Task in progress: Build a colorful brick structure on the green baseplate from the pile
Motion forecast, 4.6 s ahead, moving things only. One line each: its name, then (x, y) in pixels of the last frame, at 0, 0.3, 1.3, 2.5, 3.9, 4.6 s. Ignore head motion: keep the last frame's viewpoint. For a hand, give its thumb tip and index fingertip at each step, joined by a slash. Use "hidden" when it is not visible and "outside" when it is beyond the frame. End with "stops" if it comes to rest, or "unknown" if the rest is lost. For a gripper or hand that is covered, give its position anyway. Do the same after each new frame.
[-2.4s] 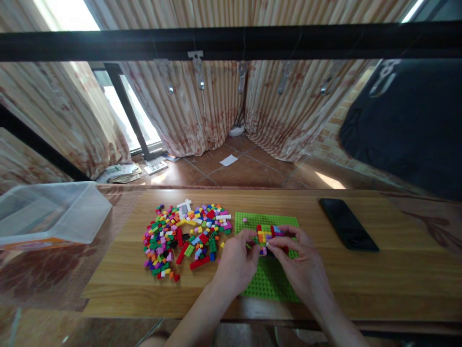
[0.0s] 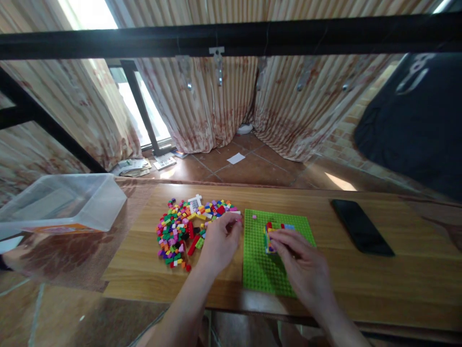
left hand: (241, 224)/(246, 222) (251, 229)/(256, 229) (270, 247)/(282, 250) (260, 241)/(269, 240) (223, 217)/(228, 215) (249, 234)/(258, 235)
right hand: (275, 242)/(268, 239) (292, 239)/(284, 234) (288, 242)/(282, 215) (285, 236)/(290, 221) (229, 258)/(228, 259) (276, 243)/(271, 241)

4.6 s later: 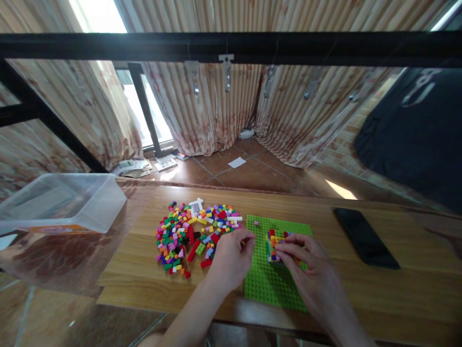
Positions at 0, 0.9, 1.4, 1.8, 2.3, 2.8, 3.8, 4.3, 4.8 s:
small yellow brick: (234, 246) (234, 246) (234, 246) (235, 246) (236, 246) (247, 247) (271, 249) (273, 251) (274, 252)
left hand: (253, 241)/(261, 242) (268, 252)/(278, 255) (267, 253)/(276, 254) (250, 241)/(258, 242) (226, 241)/(234, 243) (235, 245)/(240, 247) (272, 257)/(270, 257) (270, 252)/(276, 259) (275, 252)/(272, 251)
right hand: (280, 251)/(275, 249) (280, 248)/(277, 252) (278, 250)/(278, 250) (298, 240)/(292, 240) (288, 237)/(287, 228) (286, 232)/(283, 224) (298, 231)/(288, 226) stops

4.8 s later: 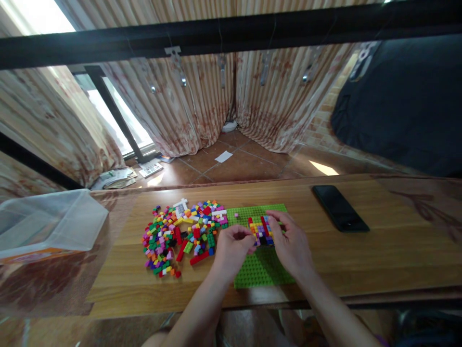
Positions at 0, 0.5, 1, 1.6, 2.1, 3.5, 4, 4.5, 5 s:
left hand: (256, 238)/(253, 238) (254, 238)/(251, 238) (238, 220)/(237, 229) (156, 211)/(158, 214) (124, 219)/(123, 221) (237, 222)/(236, 227) (252, 235)/(253, 235) (253, 236)/(252, 237) (256, 237)/(254, 235)
right hand: (271, 217)/(265, 214) (268, 219)/(263, 216) (283, 215)/(277, 211) (206, 261)/(199, 259) (177, 280)/(174, 276) (270, 230)/(262, 225) (262, 242)/(253, 233) stops

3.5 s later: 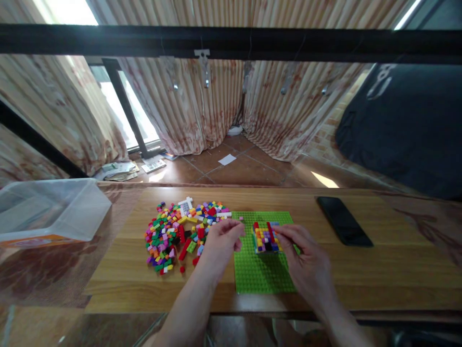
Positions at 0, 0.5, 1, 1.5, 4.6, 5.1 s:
left hand: (247, 225)/(244, 230) (259, 239)/(260, 240) (259, 241)/(258, 242) (262, 242)/(260, 240) (246, 219)/(249, 224) (253, 219)/(254, 229)
right hand: (279, 236)/(270, 231) (269, 247)/(261, 237) stops

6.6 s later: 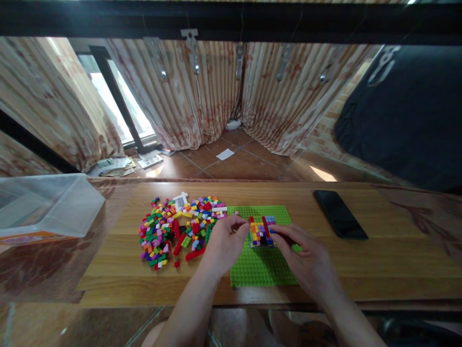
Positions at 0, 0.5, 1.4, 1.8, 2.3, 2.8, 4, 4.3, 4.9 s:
small blue brick: (272, 232) (269, 237) (269, 239) (269, 238) (265, 238) hidden (268, 241) stops
left hand: (250, 226)/(252, 232) (253, 230)/(255, 236) (253, 231)/(256, 236) (252, 231)/(255, 236) (253, 233)/(257, 237) (259, 234)/(252, 229) (242, 212)/(241, 215) (194, 197)/(196, 198) (158, 202)/(161, 201)
right hand: (274, 236)/(268, 230) (271, 240)/(267, 236) (271, 242)/(268, 242) (269, 241)/(268, 240) (268, 242)/(262, 240) (272, 241)/(263, 238) (291, 227)/(286, 223) (262, 241)/(256, 236) (218, 251)/(211, 250)

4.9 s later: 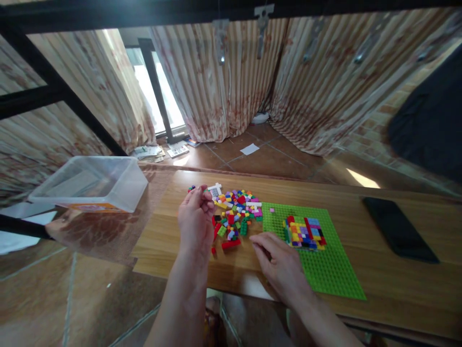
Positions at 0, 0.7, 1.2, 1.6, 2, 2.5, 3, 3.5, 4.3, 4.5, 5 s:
small yellow brick: hidden hidden hidden (270, 222) (329, 230) (318, 238) (321, 239) (328, 238) (329, 238) (329, 239) (319, 239)
left hand: (205, 187)/(206, 188) (208, 190)/(206, 188) (216, 190)/(214, 187) (244, 199)/(239, 195) (290, 222)/(286, 221) (298, 226)/(291, 220) (304, 228)/(286, 212) unknown
right hand: (256, 244)/(248, 242) (238, 229)/(235, 222) (233, 230)/(231, 227) (275, 227)/(266, 223) (333, 233)/(323, 229) (319, 242)/(315, 238) (323, 241)/(317, 233) (338, 239)/(329, 233) (341, 237)/(329, 234) (340, 237)/(328, 233) (325, 236)/(324, 221)

